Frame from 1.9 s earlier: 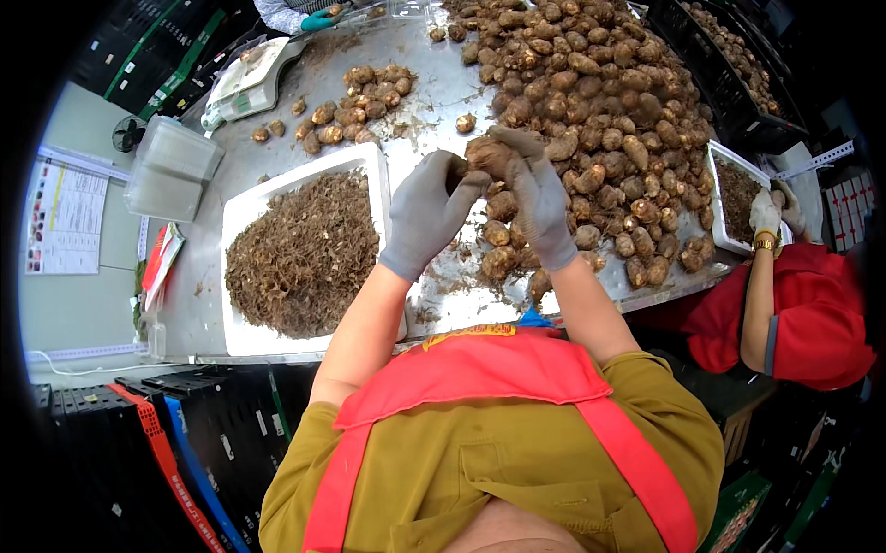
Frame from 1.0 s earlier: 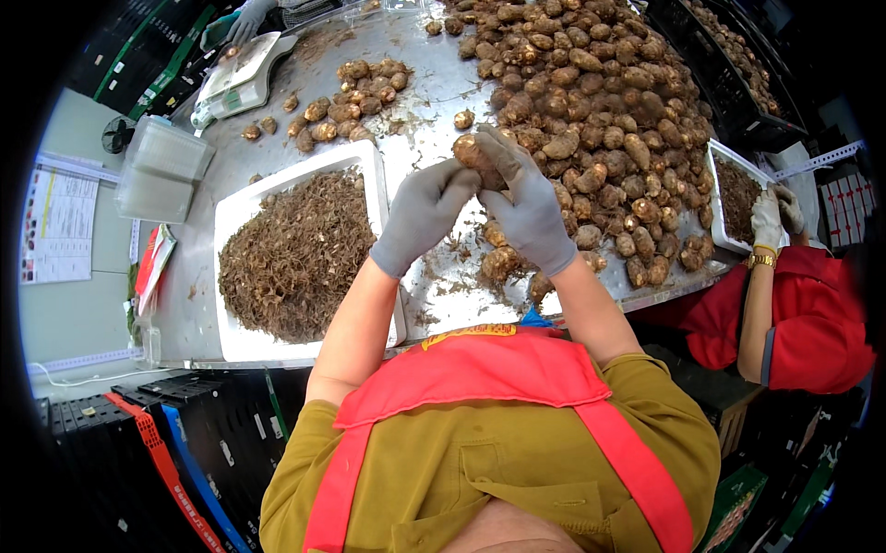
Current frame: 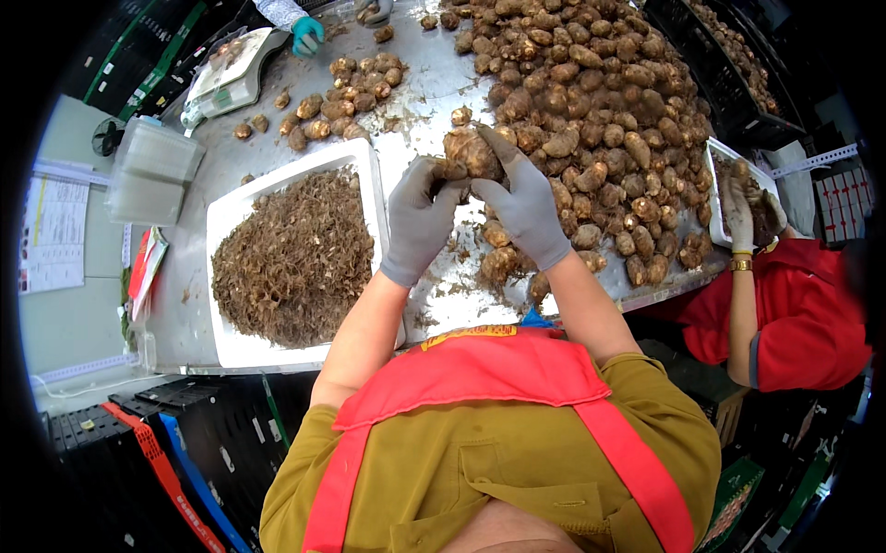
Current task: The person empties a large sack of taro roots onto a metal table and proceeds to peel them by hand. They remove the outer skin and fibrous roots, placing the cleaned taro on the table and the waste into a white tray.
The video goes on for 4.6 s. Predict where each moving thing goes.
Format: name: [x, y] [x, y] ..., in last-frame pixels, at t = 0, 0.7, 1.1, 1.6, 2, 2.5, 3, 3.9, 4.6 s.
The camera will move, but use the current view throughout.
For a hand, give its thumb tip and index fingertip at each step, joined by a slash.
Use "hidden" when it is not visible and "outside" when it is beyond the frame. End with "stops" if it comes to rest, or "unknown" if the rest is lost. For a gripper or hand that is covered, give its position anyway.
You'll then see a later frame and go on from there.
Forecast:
large oval brown taro: [472, 153] [478, 136] [376, 92] [408, 126] [408, 126] [399, 113] [371, 115] stops
plump hairy taro with a pale cut end: hidden hidden hidden [539, 51] [540, 73] [432, 135] [425, 120] [461, 171] [466, 165]
left hand: [454, 185]/[455, 175] [482, 217]/[489, 210] [476, 200]/[474, 194] [485, 207]/[478, 201] [471, 186]/[462, 191] [438, 177]/[412, 159] [435, 174]/[439, 173] [440, 169]/[453, 166] [448, 186]/[454, 179]
right hand: [473, 184]/[483, 131] [475, 151]/[485, 122] [398, 99]/[403, 77] [528, 55]/[546, 46] [566, 82]/[540, 72] [416, 116]/[411, 122] [429, 87]/[400, 107] [460, 155]/[454, 160] [455, 139]/[466, 148]

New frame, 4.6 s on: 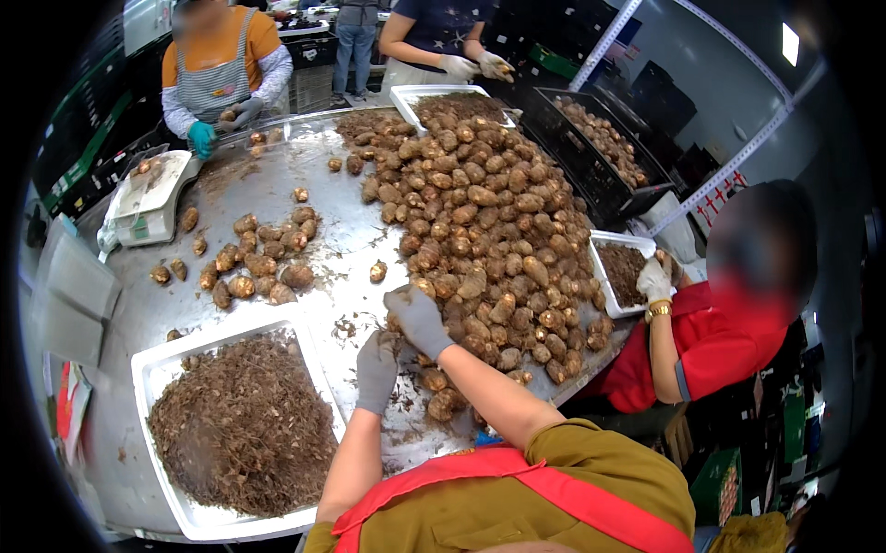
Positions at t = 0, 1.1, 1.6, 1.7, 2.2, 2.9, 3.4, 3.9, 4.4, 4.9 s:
plump hairy taro with a pale cut end: [397, 319] [423, 299] [415, 330] [407, 333] [407, 315] [407, 317] [407, 325] [418, 295] [406, 314] [401, 318]
left hand: [382, 341]/[385, 333] [386, 335]/[390, 328] [395, 331]/[394, 322] [384, 331]/[386, 325] [386, 330]/[387, 323] [382, 329]/[386, 326] [389, 328]/[392, 328] [401, 336]/[402, 335] [389, 326]/[387, 316] [386, 330]/[386, 327]
right hand: [386, 297]/[393, 302] [439, 308]/[425, 274] [415, 335]/[407, 310] [410, 339]/[403, 312] [407, 326]/[407, 293] [412, 327]/[407, 292] [415, 337]/[405, 307] [419, 310]/[421, 279] [408, 329]/[410, 295] [411, 330]/[402, 303]

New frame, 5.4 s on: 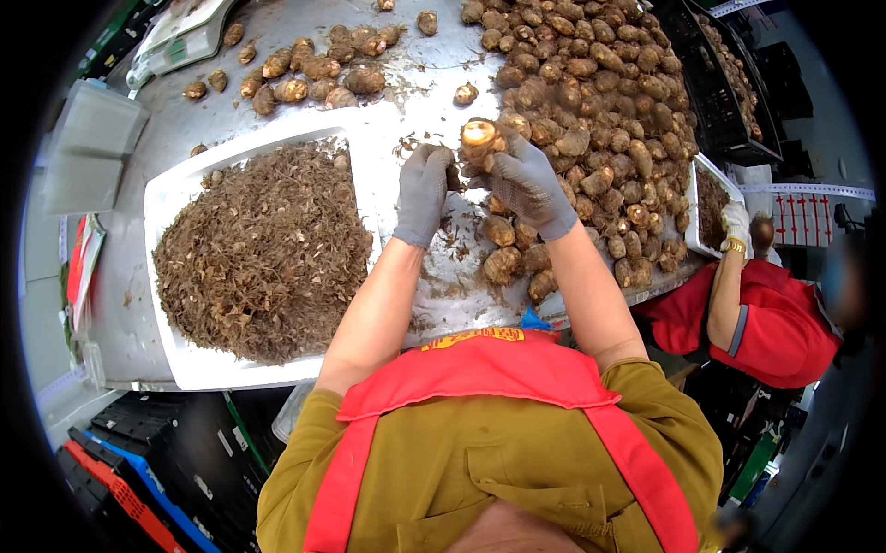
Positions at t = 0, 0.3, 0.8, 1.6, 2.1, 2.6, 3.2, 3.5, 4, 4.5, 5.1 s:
small round taro with a pale tip: [465, 94] [465, 94] [465, 94] [465, 94] [465, 94] [465, 94] [460, 153] [466, 144] [319, 28] hidden hidden
plump hairy taro with a pale cut end: [480, 141] [486, 137] [475, 142] [468, 138] [453, 140] [351, 30] [258, 56] stops
round reddish-brown taro: hidden hidden hidden hidden hidden hidden hidden hidden hidden [534, 93] [475, 149]
left hand: [448, 153]/[452, 159] [449, 150]/[450, 136] [452, 159]/[458, 151] [442, 146]/[441, 143] [450, 159]/[451, 151] [452, 166]/[455, 163] [442, 151]/[447, 150] [444, 160]/[448, 158] [440, 149]/[449, 169] [450, 152]/[457, 157] [455, 148]/[457, 143]
right hand: [493, 149]/[471, 127] [513, 134]/[480, 124] [491, 142]/[475, 127] [475, 162]/[482, 122] [472, 153]/[464, 130] [429, 38]/[438, 18] [456, 164]/[448, 142] [466, 148]/[462, 136] [498, 71]/[493, 65] [534, 108]/[544, 83] [475, 169]/[477, 149]

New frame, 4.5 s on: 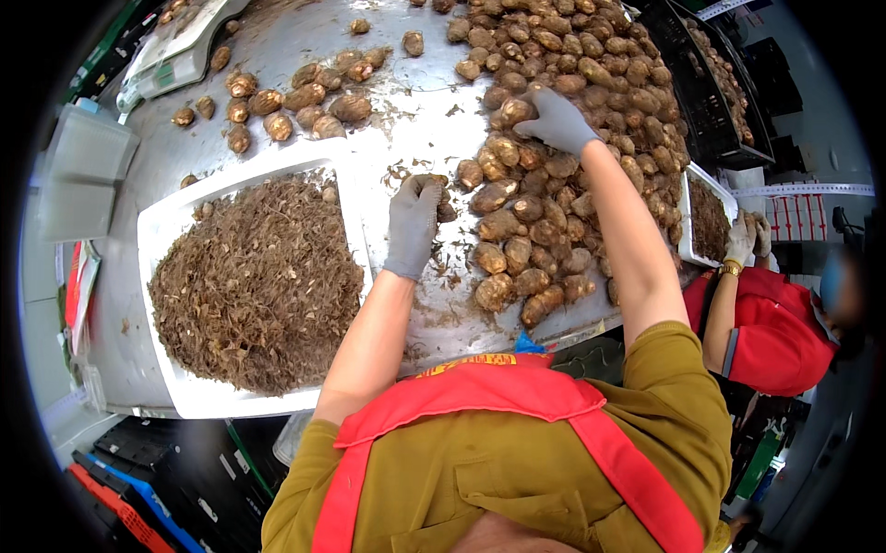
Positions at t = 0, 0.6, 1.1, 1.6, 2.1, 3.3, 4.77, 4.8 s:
round reddish-brown taro: [518, 112] [459, 174] [455, 167] [464, 151] [462, 162] [459, 142] [216, 65] [216, 65]
left hand: [434, 180]/[442, 185] [439, 177]/[441, 171] [425, 177]/[425, 168] [458, 202]/[460, 193] [443, 176]/[425, 154] [451, 200]/[451, 193] [443, 184]/[447, 182] [444, 184]/[447, 181]
right hand: [518, 128]/[527, 101] [460, 198]/[461, 176] [457, 190]/[458, 151] [458, 171]/[466, 141] [487, 146]/[458, 155] [455, 166]/[478, 125] [560, 153]/[582, 135] [564, 155]/[582, 135]

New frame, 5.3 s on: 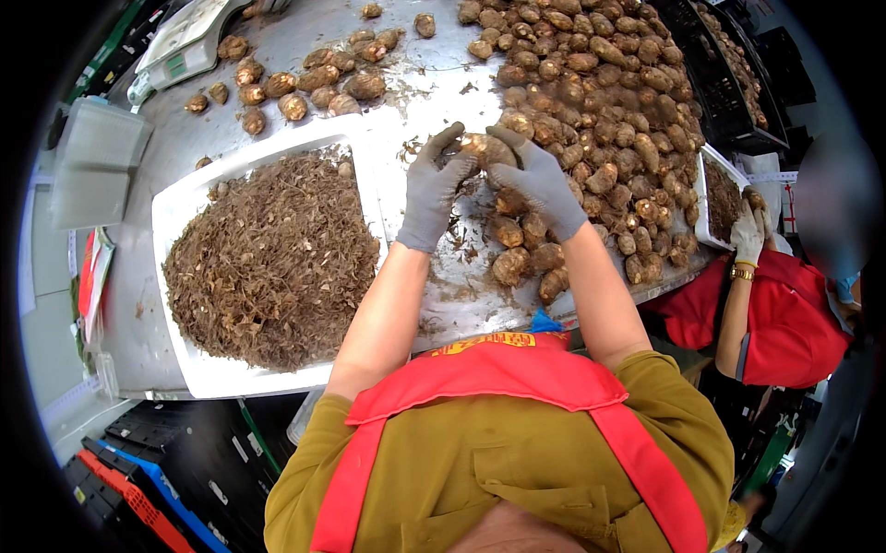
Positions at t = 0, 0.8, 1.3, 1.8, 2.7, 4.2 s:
elongated brown taro: [487, 151] [498, 130] [475, 141] [467, 121] hidden hidden
round fibrous brown taro: hidden hidden hidden hidden [556, 120] [481, 158]
left hand: [468, 153]/[464, 133] [443, 148]/[448, 150] [460, 163]/[456, 162] [447, 151]/[455, 154] [457, 154]/[463, 155] [490, 180]/[461, 124]
right hand: [492, 168]/[493, 132] [525, 120]/[485, 120] [497, 131]/[477, 122] [490, 108]/[457, 108] [555, 112]/[552, 105] [504, 138]/[505, 149]

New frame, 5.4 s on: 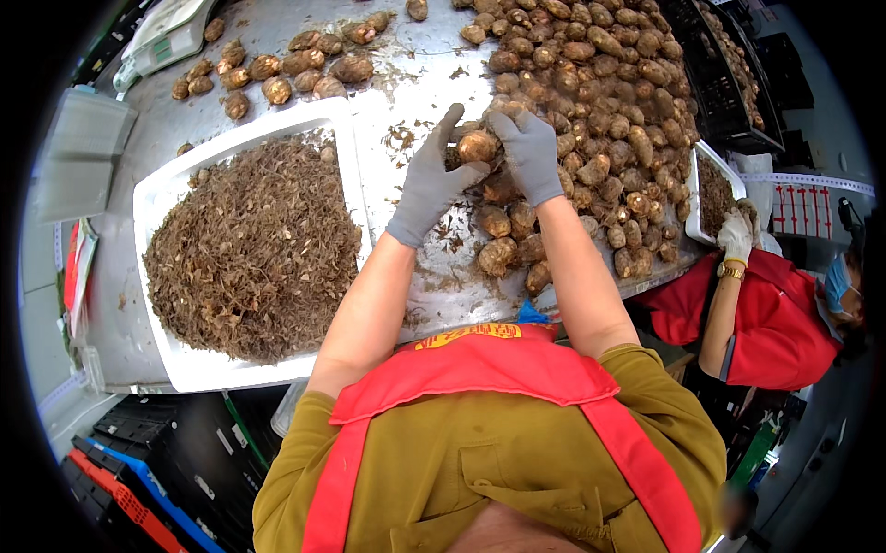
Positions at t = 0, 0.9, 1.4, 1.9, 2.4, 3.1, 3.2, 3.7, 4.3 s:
round fibrous brown taro: [478, 147] [470, 147] [471, 153] [439, 137] [456, 151] [450, 155] [448, 156] [553, 165] [645, 114]
left hand: [480, 169]/[454, 112] [477, 173]/[456, 113] [484, 173]/[469, 136] [437, 148]/[445, 124] [429, 141]/[461, 138] [412, 127]/[469, 139] [411, 130]/[463, 143] [445, 147]/[456, 158] [443, 153]/[452, 147]
right hand: [493, 116]/[496, 129] [496, 123]/[488, 119] [494, 144]/[483, 133] [477, 178]/[475, 156] [469, 132]/[472, 137] [453, 177]/[446, 127] [448, 179]/[443, 126] [557, 168]/[540, 165] [644, 94]/[636, 106]

